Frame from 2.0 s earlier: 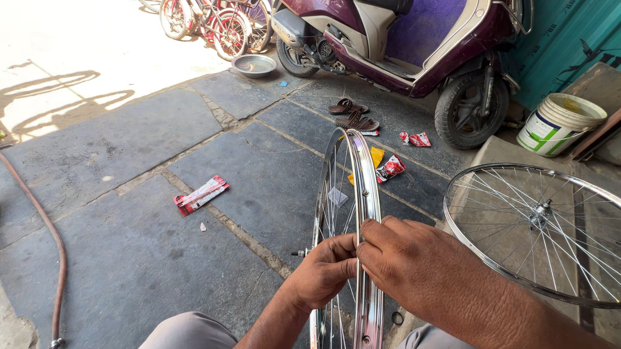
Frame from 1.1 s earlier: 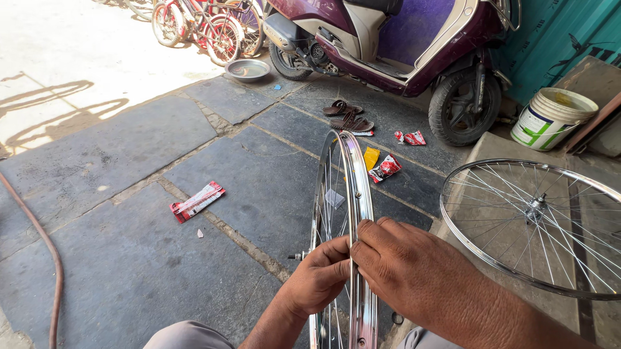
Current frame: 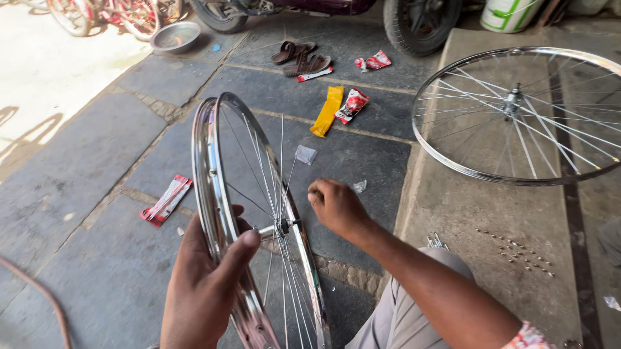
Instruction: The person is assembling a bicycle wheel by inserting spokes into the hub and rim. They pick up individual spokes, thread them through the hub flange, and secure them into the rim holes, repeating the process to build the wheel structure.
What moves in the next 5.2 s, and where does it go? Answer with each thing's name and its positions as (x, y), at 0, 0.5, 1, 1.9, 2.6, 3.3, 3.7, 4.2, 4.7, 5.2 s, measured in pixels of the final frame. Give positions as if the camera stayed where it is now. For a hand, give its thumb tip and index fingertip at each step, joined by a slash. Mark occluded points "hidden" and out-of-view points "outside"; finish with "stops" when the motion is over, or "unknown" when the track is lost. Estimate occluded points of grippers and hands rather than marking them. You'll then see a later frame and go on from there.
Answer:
partly laced chrome bicycle wheel: (264, 229) (257, 232) (262, 232) (260, 236) (251, 224) (256, 227) (256, 215) (260, 247) (249, 263) (252, 262)
small metal spoke nipple: hidden hidden hidden hidden hidden (480, 242) (455, 216) (294, 240) (270, 259) hidden
left hand: (244, 233)/(244, 217) (249, 253)/(231, 227) (262, 296)/(250, 260) (225, 254)/(229, 218) (213, 259)/(210, 222) (189, 259)/(206, 237) (252, 263)/(240, 226) (294, 276)/(287, 243) (301, 289)/(293, 253) (297, 289)/(289, 249)
right hand: (306, 193)/(310, 190) (262, 218)/(262, 203) (256, 206)/(257, 193) (280, 197)/(281, 195) (241, 176)/(244, 161) (474, 244)/(480, 233) (451, 214)/(454, 214) (306, 248)/(305, 228) (279, 269)/(277, 250) (286, 284)/(276, 261)

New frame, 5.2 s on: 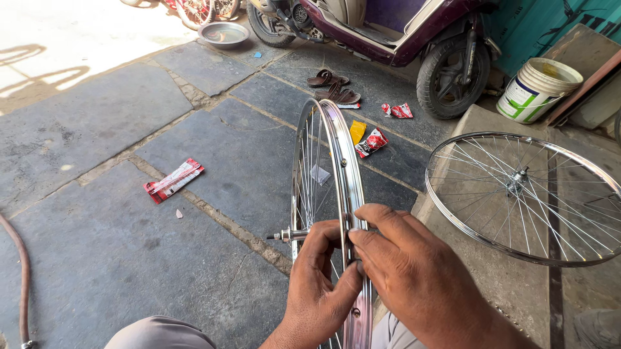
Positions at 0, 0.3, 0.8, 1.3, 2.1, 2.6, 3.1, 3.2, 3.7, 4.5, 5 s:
partly laced chrome bicycle wheel: (327, 233) (331, 233) (327, 235) (329, 236) (331, 234) (332, 234) (333, 224) (322, 219) (292, 226) (286, 217) (343, 230)
left hand: (362, 265)/(356, 232) (350, 244)/(360, 237) (343, 234)/(352, 227) (341, 233)/(355, 223) (343, 231)/(358, 219) (341, 231)/(358, 217) (330, 220)/(346, 217) (306, 190)/(318, 190) (290, 132)/(299, 139) (275, 273)/(272, 249) (372, 281)/(368, 261)
right hand: (360, 256)/(357, 234) (357, 249)/(360, 232) (355, 257)/(351, 237) (351, 254)/(350, 233) (355, 248)/(354, 230) (355, 249)/(357, 232) (344, 240)/(352, 225) (335, 242)/(341, 224) (361, 277)/(369, 249) (464, 286)/(468, 289) (442, 246)/(447, 228)

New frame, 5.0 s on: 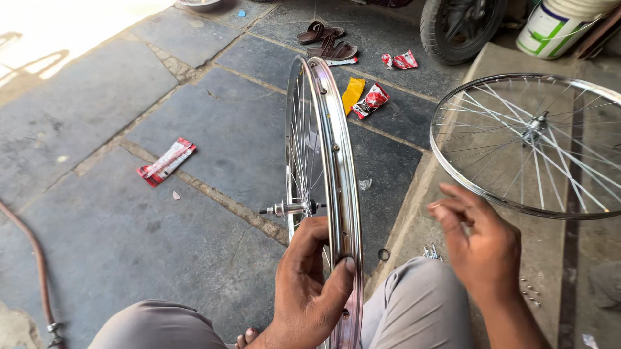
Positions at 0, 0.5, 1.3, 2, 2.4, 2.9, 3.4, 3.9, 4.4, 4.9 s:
partly laced chrome bicycle wheel: (318, 207) (299, 223) (293, 229) (281, 229) (285, 226) (294, 220) (297, 220) (290, 218) (279, 216) (298, 200)
small metal spoke nipple: (430, 208) (335, 247) (320, 243) hidden hidden hidden hidden hidden hidden hidden
left hand: (351, 262)/(349, 239) (348, 283)/(347, 250) (319, 272)/(331, 264) (296, 253)/(314, 241) (296, 249)/(318, 232) (298, 240)/(320, 232) (298, 243)/(321, 227) (306, 242)/(325, 225) (301, 236)/(324, 227) (304, 224)/(319, 210)
right hand: (441, 212)/(447, 192) (344, 260)/(348, 241) (321, 284)/(325, 260) (310, 275)/(309, 274) (304, 282)/(305, 273) (301, 276)/(303, 262) (304, 270)/(305, 258) (312, 275)/(309, 261) (309, 256)/(314, 247) (314, 243)/(318, 230)

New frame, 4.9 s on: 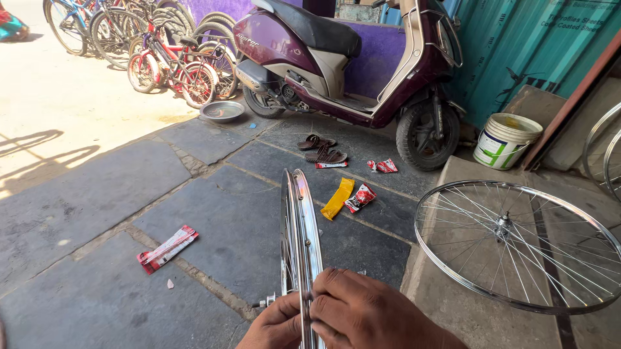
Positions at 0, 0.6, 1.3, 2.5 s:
partly laced chrome bicycle wheel: (302, 286) (265, 274) (230, 314) (216, 283)
left hand: (305, 311)/(317, 298) (251, 251)/(240, 249) (135, 346)/outside outside
right hand: (319, 322)/(323, 310) (331, 310)/(334, 309) (319, 298)/(324, 292) (329, 258)/(322, 268)

